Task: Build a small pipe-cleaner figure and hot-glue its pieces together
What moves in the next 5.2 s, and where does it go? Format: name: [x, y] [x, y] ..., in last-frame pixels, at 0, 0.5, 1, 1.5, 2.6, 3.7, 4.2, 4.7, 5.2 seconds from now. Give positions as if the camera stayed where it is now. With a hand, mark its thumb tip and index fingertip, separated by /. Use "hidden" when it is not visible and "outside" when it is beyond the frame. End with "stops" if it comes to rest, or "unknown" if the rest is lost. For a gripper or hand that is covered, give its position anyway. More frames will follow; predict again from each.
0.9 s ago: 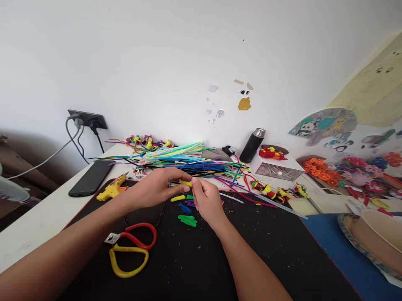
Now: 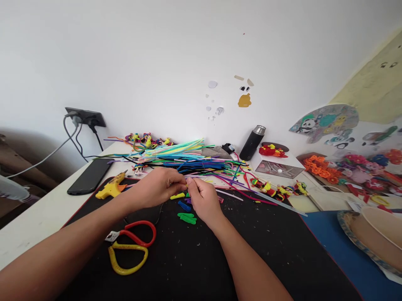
folded yellow pipe cleaner: [185, 184] [183, 185] [180, 185] [181, 197] [177, 193] stops
left hand: [185, 185]/[181, 193] [186, 186]/[179, 195] [177, 188]/[173, 194] [175, 200]/[174, 203] [179, 167]/[176, 169] [184, 154]/[180, 153] [180, 150]/[179, 152] [183, 152]/[181, 154] [185, 150]/[182, 152]
right hand: [189, 179]/[193, 195] [187, 179]/[191, 196] [192, 174]/[190, 191] [189, 175]/[188, 192] [182, 185]/[181, 199] [173, 194]/[179, 204] [170, 199]/[176, 205] [168, 203]/[175, 207] [167, 204]/[174, 209]

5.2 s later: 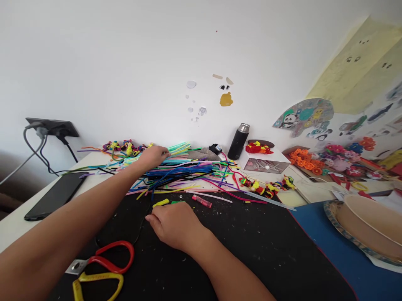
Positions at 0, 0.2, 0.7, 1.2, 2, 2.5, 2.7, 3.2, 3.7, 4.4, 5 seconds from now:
left hand: [169, 155]/[167, 158] [167, 155]/[165, 157] [156, 161]/[157, 162] [154, 163]/[155, 164] [152, 159]/[156, 151] [157, 165]/[159, 166] [157, 161]/[157, 152] [155, 166]/[161, 166] [158, 165]/[162, 167] [155, 165]/[160, 166] [157, 160]/[157, 163]

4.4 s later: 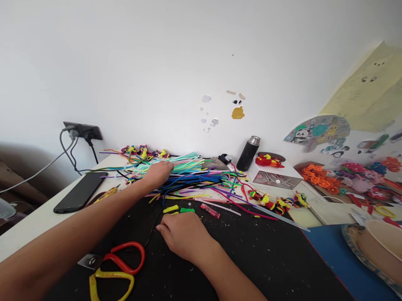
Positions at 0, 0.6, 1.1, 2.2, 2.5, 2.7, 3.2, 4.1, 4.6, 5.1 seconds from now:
pink pipe cleaner: hidden hidden hidden hidden hidden hidden hidden hidden [207, 168] [210, 159]
left hand: [167, 171]/[171, 172] [169, 166]/[168, 169] [178, 178]/[179, 179] [180, 188]/[185, 186] [180, 191]/[187, 190] [179, 191]/[187, 190] [182, 184]/[188, 176] [185, 171]/[183, 161] [208, 171]/[209, 173] [212, 159]/[212, 160]

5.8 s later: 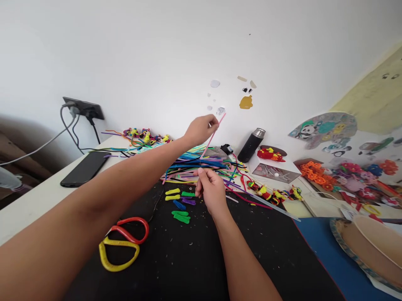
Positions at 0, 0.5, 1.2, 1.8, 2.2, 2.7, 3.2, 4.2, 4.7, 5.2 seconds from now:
pink pipe cleaner: [213, 135] [188, 104] [182, 159] [230, 156] [229, 156] [227, 155] [225, 154] [225, 151] [223, 150] [222, 148]
left hand: [214, 122]/[214, 122] [188, 80]/[182, 88] [183, 140]/[181, 143] [184, 189]/[185, 191] [185, 190]/[186, 192] [182, 194]/[183, 197] [188, 188]/[189, 191] [188, 202]/[190, 200] [182, 200]/[185, 199] [184, 200]/[188, 197]
right hand: [198, 166]/[193, 175] [200, 166]/[195, 173] [175, 181]/[174, 186] [214, 160]/[206, 169] [211, 161]/[203, 170] [208, 163]/[200, 172] [206, 164]/[199, 173] [202, 165]/[196, 175] [200, 166]/[194, 176] [198, 167]/[193, 177]

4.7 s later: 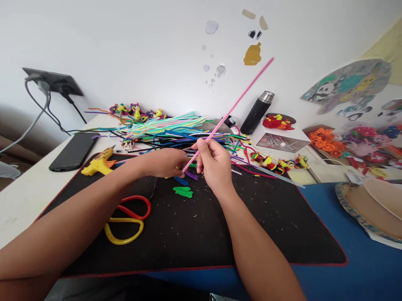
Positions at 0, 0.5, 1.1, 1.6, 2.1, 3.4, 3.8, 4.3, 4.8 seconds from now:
pink pipe cleaner: [227, 115] [226, 113] [227, 113] [228, 113] [227, 114] [203, 130] [200, 132] [187, 132] [180, 145]
folded green pipe cleaners: [183, 192] [183, 192] [183, 194] [187, 195] [189, 182] stops
left hand: [184, 176]/[187, 175] [186, 177]/[190, 173] [183, 184]/[182, 187] [179, 199]/[182, 194] [184, 177]/[186, 176] [182, 160]/[177, 163] [175, 147]/[176, 146] [150, 110]/[152, 114] [177, 125]/[176, 140]
right hand: [199, 138]/[194, 150] [197, 138]/[192, 151] [196, 138]/[192, 151] [197, 137]/[193, 151] [198, 138]/[193, 151] [190, 130]/[186, 144] [187, 128]/[185, 143] [202, 120]/[191, 133] [191, 133]/[183, 146]

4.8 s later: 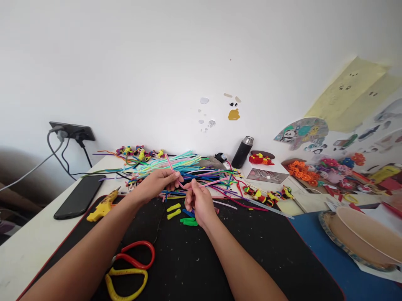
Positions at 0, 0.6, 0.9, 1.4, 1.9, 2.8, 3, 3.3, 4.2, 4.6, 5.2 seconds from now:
pink pipe cleaner: [185, 187] [187, 190] [186, 193] [174, 192] [177, 187] [177, 187] [175, 189] [181, 203] [184, 205] [196, 185] [202, 188]
left hand: [184, 173]/[181, 183] [178, 170]/[178, 180] [184, 181]/[181, 192] [179, 176]/[173, 185] [182, 179]/[183, 185] [186, 182]/[178, 190] [185, 181]/[176, 189] [194, 196]/[183, 202] [197, 197]/[186, 205] [195, 191]/[190, 196] [197, 203]/[197, 209]
right hand: [194, 177]/[186, 187] [191, 191]/[186, 188] [196, 181]/[190, 186] [179, 181]/[179, 201] [178, 189]/[180, 209] [176, 191]/[175, 211] [188, 180]/[182, 194] [191, 178]/[186, 186] [190, 179]/[189, 188] [207, 169]/[203, 178] [210, 168]/[206, 177]

